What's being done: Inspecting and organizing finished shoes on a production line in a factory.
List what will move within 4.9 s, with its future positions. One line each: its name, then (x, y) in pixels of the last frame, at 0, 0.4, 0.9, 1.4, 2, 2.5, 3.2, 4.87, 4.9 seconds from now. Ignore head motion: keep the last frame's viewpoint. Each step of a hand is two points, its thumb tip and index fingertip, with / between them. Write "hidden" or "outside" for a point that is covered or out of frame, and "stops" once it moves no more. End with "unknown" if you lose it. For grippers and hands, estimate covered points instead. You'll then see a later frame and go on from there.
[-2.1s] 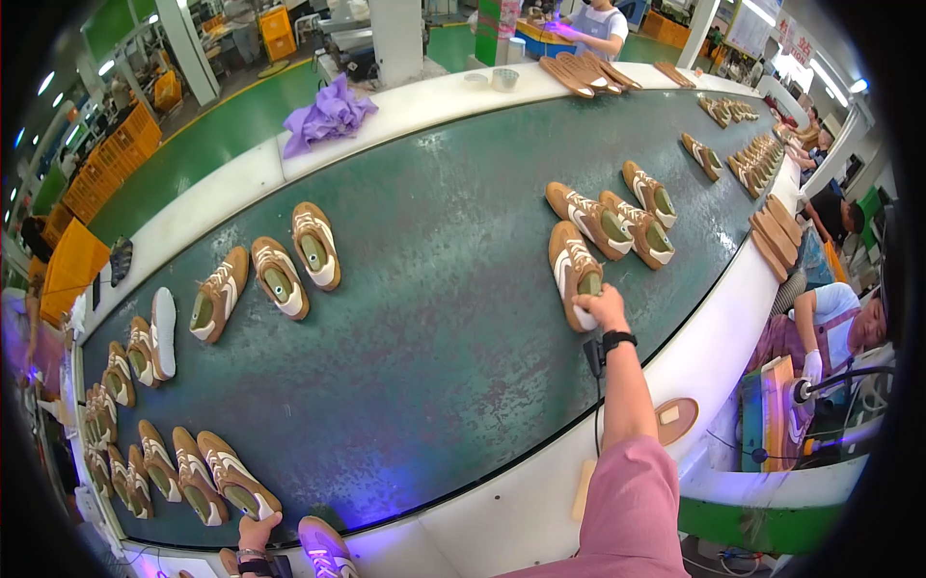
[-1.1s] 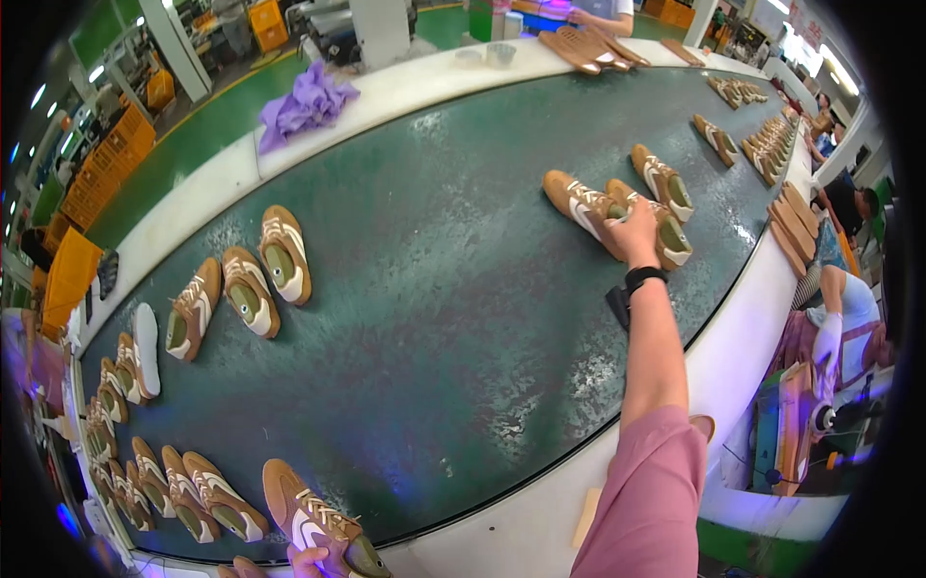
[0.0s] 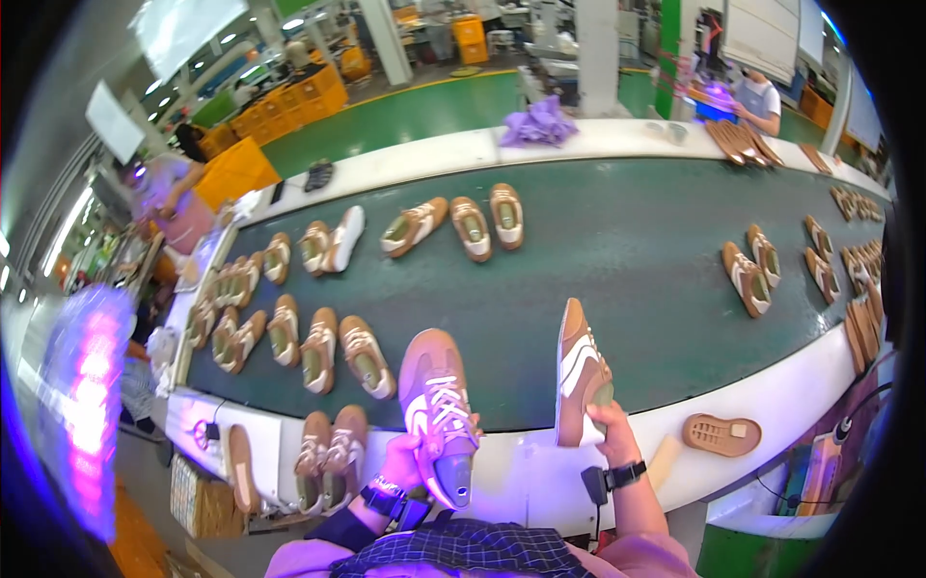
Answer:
brown sneaker with white stripes: (438, 412) (381, 441) (361, 472) (352, 445) (365, 431) (368, 432) (370, 431) (400, 344) (400, 344)
brown sneaker with white stripes: (579, 373) (435, 424) (419, 470) (493, 415) (516, 421) (522, 420) (523, 416) (535, 291) (532, 266)
left hand: (418, 437)/(462, 412) (351, 473)/(384, 437) (325, 498)/(359, 465) (317, 454)/(336, 431) (339, 441)/(359, 422) (344, 441)/(365, 422) (346, 439)/(367, 424) (429, 479)/(418, 451) (435, 482)/(423, 451)
right hand: (591, 410)/(582, 393) (447, 515)/(459, 456) (424, 514)/(399, 479) (473, 460)/(471, 422) (490, 452)/(493, 428) (493, 452)/(496, 427) (494, 452)/(495, 429) (563, 310)/(543, 304) (558, 267)/(540, 265)

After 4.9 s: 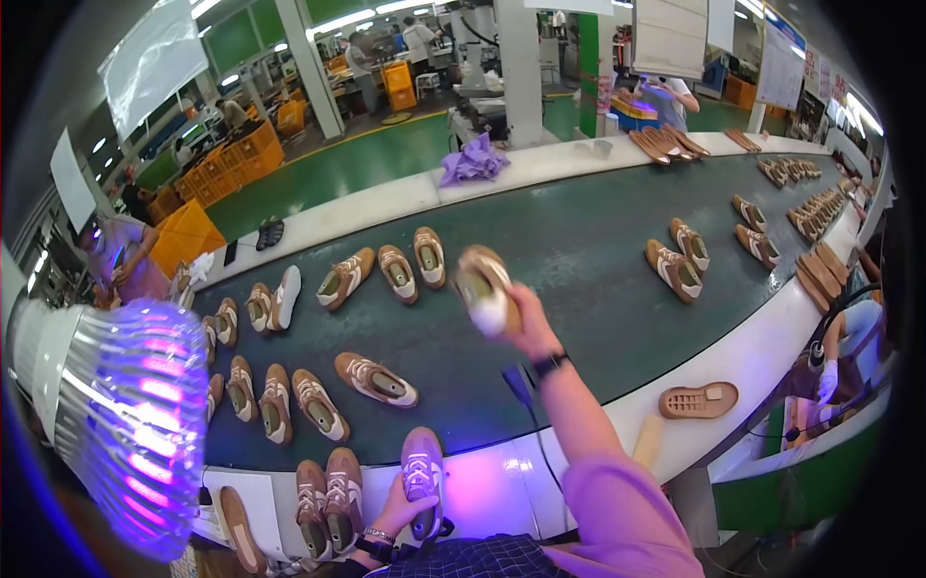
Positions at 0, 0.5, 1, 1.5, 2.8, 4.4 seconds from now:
brown sneaker with white stripes: (486, 292) (449, 252) stops
brown sneaker with white stripes: (673, 270) (673, 270) (673, 270) (666, 265) (471, 453) (436, 468)
brown sneaker with white stripes: (689, 246) (689, 246) (689, 246) (689, 246) (688, 248) (559, 370)
left hand: (436, 497)/(417, 473) (431, 502)/(406, 473) (426, 497)/(409, 468) (416, 520)/(404, 496) (470, 464)/(478, 466) (515, 401)/(542, 390)
right hand: (509, 285)/(494, 286) (549, 340)/(548, 346) (691, 281)/(706, 283) (677, 294)/(686, 283) (698, 257)/(714, 252) (559, 381)/(566, 373)

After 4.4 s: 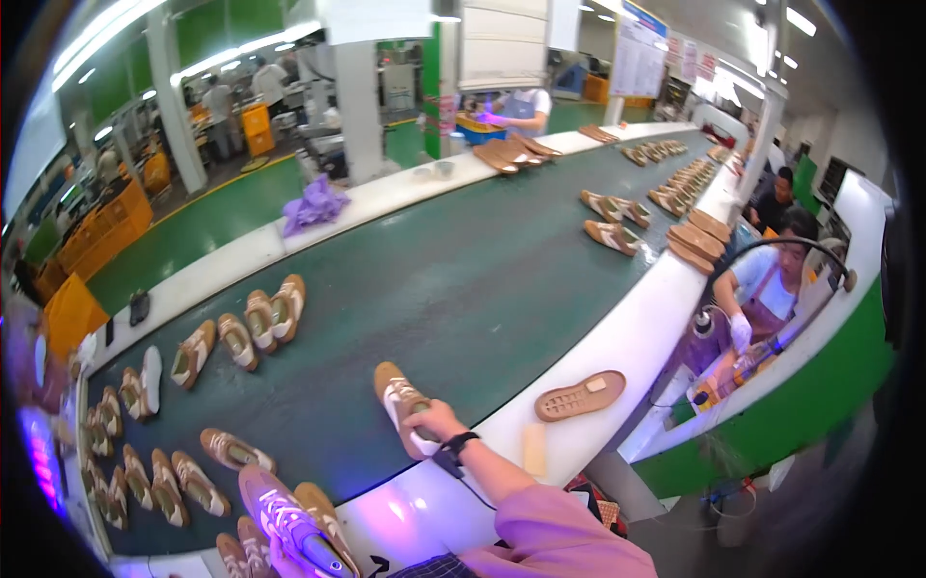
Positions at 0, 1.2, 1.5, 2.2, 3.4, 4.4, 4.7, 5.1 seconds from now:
brown sneaker with white stripes: (292, 526) (283, 554) (290, 548) (310, 549) (340, 523) (347, 519) (346, 516) (350, 511)
brown sneaker with white stripes: (405, 409) (311, 536) (319, 530) (414, 491) (400, 486) stops
left hand: (350, 453)/(375, 438) (265, 575)/(281, 551) (272, 570)/(290, 548) (277, 560)/(288, 522) (313, 516)/(326, 499) (316, 510)/(320, 494) (319, 505)/(316, 489) (325, 503)/(319, 488)
right hand: (407, 420)/(416, 410) (326, 542)/(310, 507) (332, 541)/(316, 513) (414, 497)/(424, 483) (333, 537)/(344, 492) (341, 512)/(339, 487) (338, 499)/(340, 486) (344, 489)/(349, 482)

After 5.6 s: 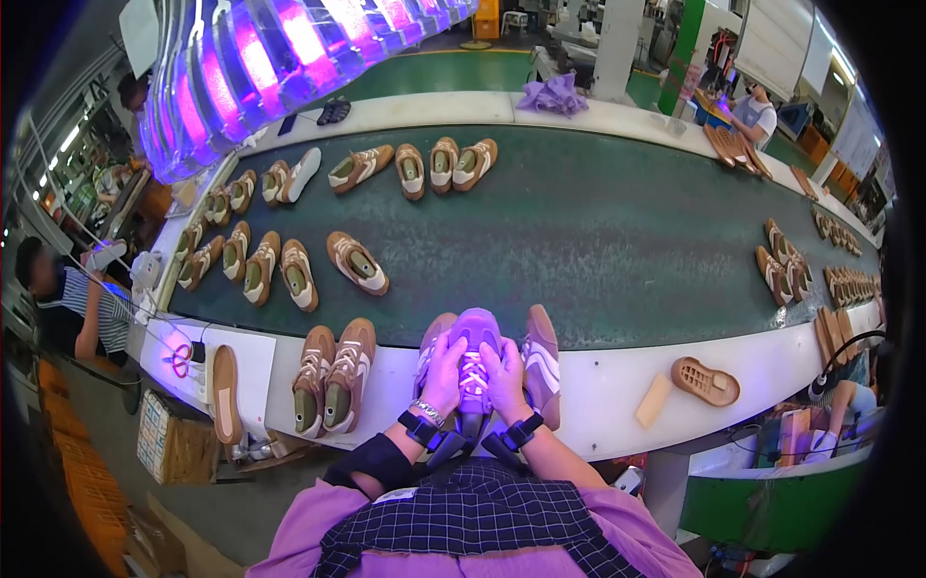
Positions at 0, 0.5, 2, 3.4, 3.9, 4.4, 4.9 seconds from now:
brown sneaker with white stripes: (475, 368) (478, 367) (435, 359) (413, 338) stops
brown sneaker with white stripes: (541, 363) (541, 363) (539, 366) (548, 332) stops
left hand: (462, 339)/(466, 329) (464, 336)/(469, 329) (400, 351)/(441, 350) (401, 338)/(414, 325) stops
right hand: (483, 346)/(486, 341) (503, 330)/(489, 339) (534, 385)/(558, 377) (548, 338)/(538, 328) stops

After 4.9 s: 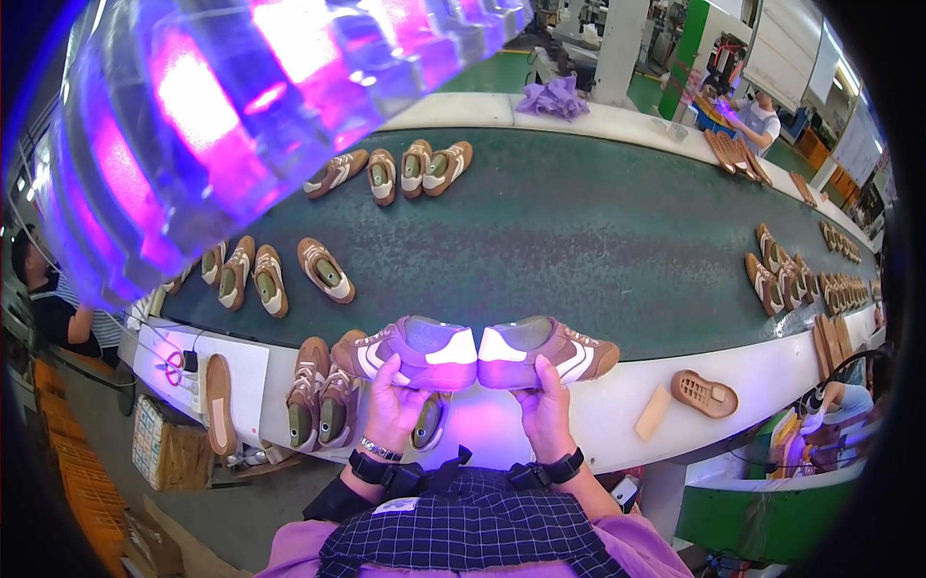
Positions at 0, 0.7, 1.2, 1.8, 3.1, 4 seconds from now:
brown sneaker with white stripes: (408, 354) (408, 354) (410, 355) (410, 355) (422, 355) (387, 267)
brown sneaker with white stripes: (546, 354) (543, 354) (543, 356) (543, 355) (544, 356) (506, 181)
left hand: (395, 356)/(409, 341) (395, 356)/(409, 342) (397, 356)/(411, 343) (398, 356)/(411, 344) (399, 348)/(410, 339) (372, 365)/(378, 363)
right hand: (543, 360)/(534, 348) (543, 361)/(532, 350) (541, 362)/(529, 352) (540, 361)/(531, 351) (543, 369)/(539, 352) (532, 187)/(520, 190)

